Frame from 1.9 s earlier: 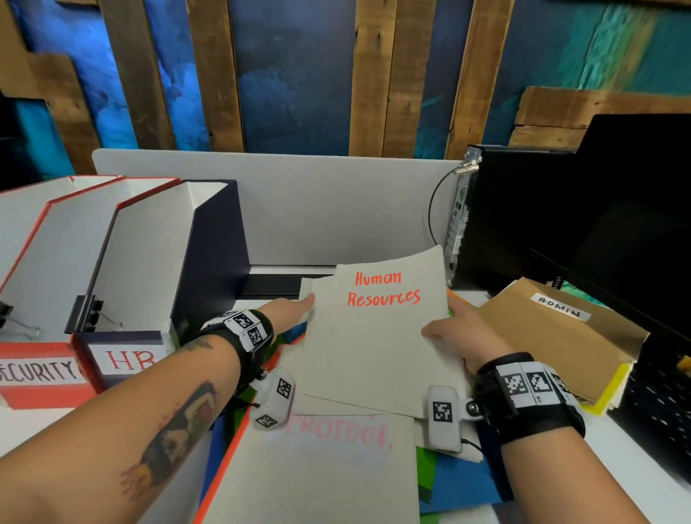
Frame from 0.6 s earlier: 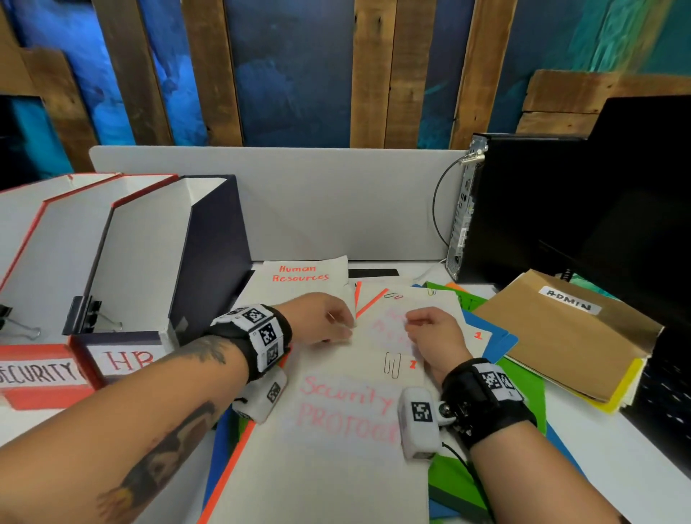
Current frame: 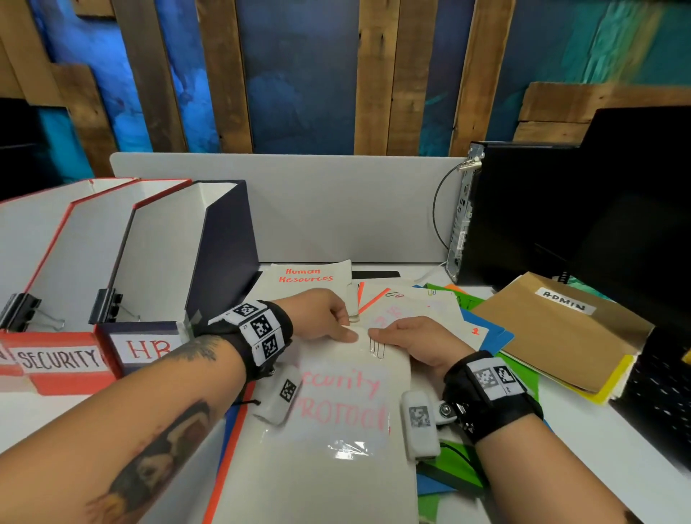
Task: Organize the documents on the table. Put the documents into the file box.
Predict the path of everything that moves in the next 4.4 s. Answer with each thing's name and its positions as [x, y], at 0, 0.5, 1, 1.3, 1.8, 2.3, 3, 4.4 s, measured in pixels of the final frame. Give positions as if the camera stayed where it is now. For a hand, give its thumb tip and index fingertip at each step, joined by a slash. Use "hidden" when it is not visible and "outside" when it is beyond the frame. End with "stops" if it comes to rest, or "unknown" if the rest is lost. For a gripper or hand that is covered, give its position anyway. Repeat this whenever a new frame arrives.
beige Security Protocol folder marked 2: [324, 432] [329, 412] [212, 507] [109, 518] outside outside outside outside
beige Security Protocol folder marked 1: [416, 313] [416, 313] [416, 313] [416, 313] [416, 313] [416, 313] [391, 348] [253, 243]
left hand: [356, 337]/[341, 331] [323, 282]/[309, 288] [277, 272]/[267, 279] [205, 294]/[184, 297] [11, 380]/outside [105, 485]/[71, 450] [318, 345]/[304, 345] [222, 270]/[159, 235]
right hand: [367, 333]/[378, 342] [356, 390]/[340, 366] [285, 438]/[271, 416] [222, 427]/[216, 404] [138, 424]/[151, 401] [126, 410]/[154, 372] [387, 350]/[395, 343] [328, 312]/[323, 302]

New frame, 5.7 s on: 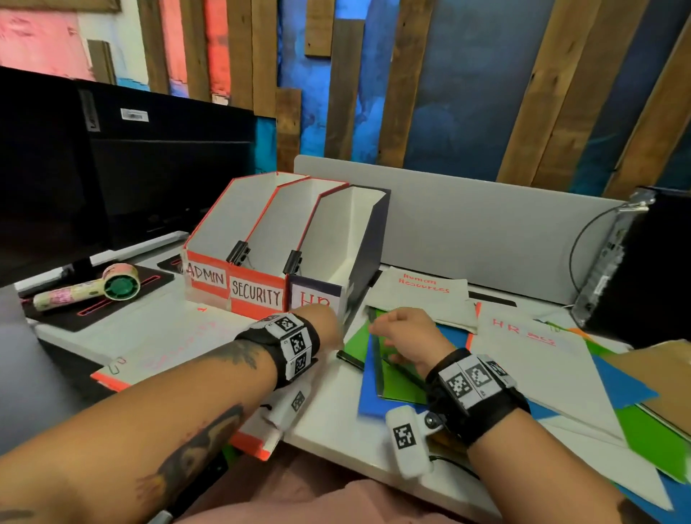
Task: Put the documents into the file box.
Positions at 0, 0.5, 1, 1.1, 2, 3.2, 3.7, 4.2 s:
beige HR docs folder: [540, 367] [535, 353] [571, 352] [580, 333] [446, 281] [435, 298] stops
blue ADMIN folder: [618, 384] [618, 384] [618, 384] [618, 384] [540, 365] [642, 354] outside outside
beige folder with small black HR lettering: hidden hidden hidden hidden [475, 381] [475, 381] [525, 356] [531, 337]
left hand: [340, 340]/[326, 333] [474, 343]/[457, 348] [521, 346]/[509, 351] [522, 335]/[517, 336] [406, 285]/[401, 286] [533, 430]/[527, 378] [555, 429]/[535, 382] [543, 372]/[538, 366]
right hand: [370, 326]/[375, 326] [529, 362]/[551, 365] [600, 385]/[629, 387] [613, 375]/[650, 375] [538, 354]/[569, 363] [618, 374]/[655, 371] outside outside

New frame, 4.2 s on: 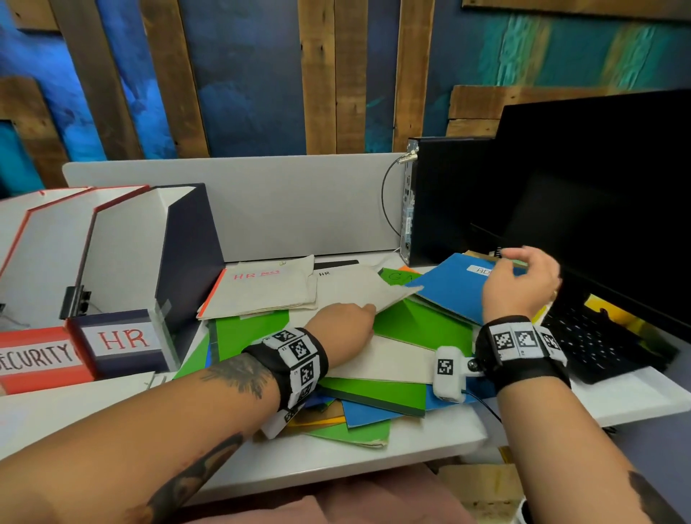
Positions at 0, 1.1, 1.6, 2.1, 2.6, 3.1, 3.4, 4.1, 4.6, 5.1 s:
beige folder with small black HR lettering: [351, 292] [270, 282] [263, 290] [242, 291] [242, 291] [242, 291] [242, 291] [242, 291] hidden hidden
green Gate Pass folder: [423, 321] [423, 321] [423, 321] [358, 302] [271, 217] [340, 255] [329, 273] [358, 263] [353, 283] [340, 289]
beige Human Resources folder with orange spine: [389, 361] [389, 361] [389, 361] [389, 361] [389, 361] [389, 361] [337, 326] [334, 314] [260, 289] [239, 293]
green Human Resources folder: [259, 333] [259, 333] [259, 333] [259, 333] [259, 333] [259, 333] [259, 333] [259, 333] [259, 333] [340, 346]
left hand: [363, 319]/[362, 314] [257, 300]/[283, 285] [264, 326]/[265, 312] [313, 273]/[308, 288] [275, 238]/[257, 231] [319, 309]/[324, 310] [350, 344]/[332, 343] [309, 284]/[313, 292] [214, 289]/[200, 278] [337, 406]/[347, 355]
right hand: [506, 263]/[501, 254] [342, 333]/[362, 337] [331, 359]/[367, 324] [301, 374]/[307, 310] [291, 274]/[307, 298] [350, 270]/[346, 264] [358, 273]/[352, 268] [353, 274]/[354, 270] [359, 276]/[361, 279] [359, 279]/[347, 291]

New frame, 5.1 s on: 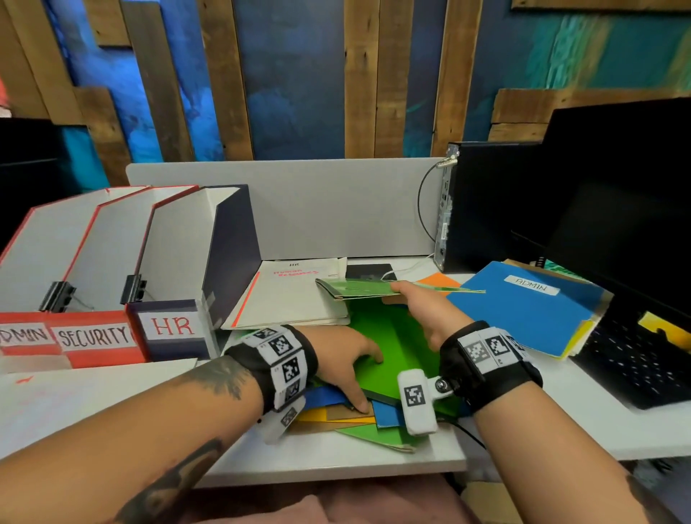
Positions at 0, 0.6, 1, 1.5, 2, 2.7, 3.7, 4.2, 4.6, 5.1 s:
green Gate Pass folder: [383, 288] [382, 283] [446, 242] [477, 190] [441, 236] [428, 248] [401, 280] [436, 263] [469, 231] [494, 209]
green Human Resources folder: [378, 346] [397, 322] [414, 302] [386, 236] [333, 294] [301, 288] stops
green folder with cursive Admin label: [356, 351] [356, 351] [356, 351] [356, 351] [356, 351] [337, 359] [346, 313] [387, 308] [405, 299] [413, 276]
left hand: [368, 406]/[379, 357] [407, 352]/[386, 356] [401, 287]/[418, 285] [379, 229]/[403, 226] [259, 271]/[281, 270] [326, 343]/[347, 335] [357, 325]/[362, 316] [385, 311]/[362, 313] [315, 329]/[293, 324] [343, 335]/[312, 334]
right hand: [394, 283]/[381, 293] [388, 271]/[379, 291] [446, 221]/[446, 262] [470, 175]/[480, 244] [439, 227]/[423, 233] [418, 237]/[408, 245] [388, 276]/[386, 288] [409, 271]/[418, 278] [462, 238]/[463, 244] [485, 220]/[491, 233]

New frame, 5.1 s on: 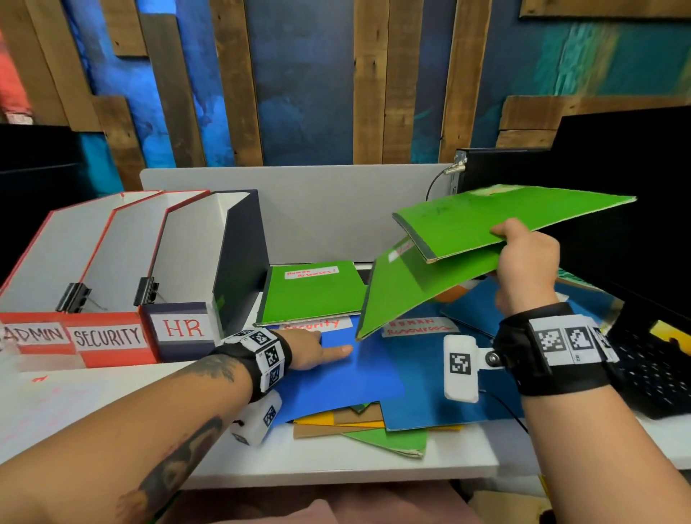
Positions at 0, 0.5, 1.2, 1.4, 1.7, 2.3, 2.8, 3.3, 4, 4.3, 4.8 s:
green Gate Pass folder: [502, 216] [518, 217] [489, 201] [485, 217] [458, 244] [351, 283] [443, 198] [375, 163] [435, 223] [472, 272] [431, 290]
green folder with cursive Admin label: [421, 281] [399, 241] [496, 315] [526, 326] stops
blue Security folder: [335, 373] [335, 373] [335, 373] [335, 373] [361, 357] [314, 350] [280, 189] [283, 193] [358, 249] [402, 262] [386, 277]
green folder with capital ADMIN label: hidden hidden hidden hidden hidden hidden [328, 345] [328, 345] [328, 345] [331, 345] [330, 325]
left hand: [351, 339]/[319, 338] [320, 236]/[362, 250] [444, 337]/[461, 334] [440, 322]/[449, 323] [359, 320]/[339, 322] [288, 313]/[278, 317] [247, 197]/[243, 196] [253, 238]/[259, 225] [306, 324]/[283, 327] [297, 341]/[280, 337] [259, 292]/[246, 291]
right hand: [493, 227]/[499, 239] [481, 232]/[497, 262] [490, 246]/[506, 258] [479, 252]/[495, 266] [452, 265]/[465, 276] [351, 296]/[358, 304] [400, 252]/[401, 268] [349, 234]/[337, 231] [363, 268]/[369, 266] [404, 273]/[410, 265] [413, 282]/[409, 279]

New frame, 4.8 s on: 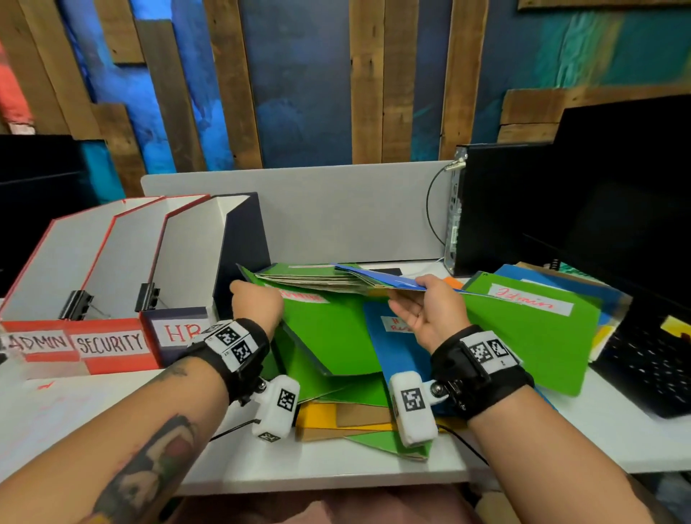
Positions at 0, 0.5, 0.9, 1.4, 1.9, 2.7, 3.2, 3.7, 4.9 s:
green Gate Pass folder: [432, 290] [423, 282] [399, 282] [470, 272] [591, 230] [408, 252] [229, 363] [175, 447] hidden
blue Security folder: [383, 278] [391, 274] [379, 271] [488, 262] [618, 157] [316, 240] [86, 338] [19, 465] [16, 455]
green folder with capital ADMIN label: [329, 327] [314, 301] [308, 256] [348, 261] [426, 261] [565, 356] stops
left hand: [259, 296]/[247, 295] [261, 220]/[264, 228] [263, 223]/[272, 213] [342, 247]/[330, 247] [370, 287]/[360, 279] [268, 248]/[265, 237] [123, 270]/[62, 244] [161, 401]/[136, 401] [287, 335]/[288, 331]
right hand: [414, 282]/[410, 278] [405, 274]/[404, 274] [394, 277]/[380, 287] [436, 268]/[438, 264] [492, 202]/[489, 219] [341, 294]/[338, 274] [201, 330]/[195, 308] [169, 402]/[167, 398] [287, 364]/[292, 348]

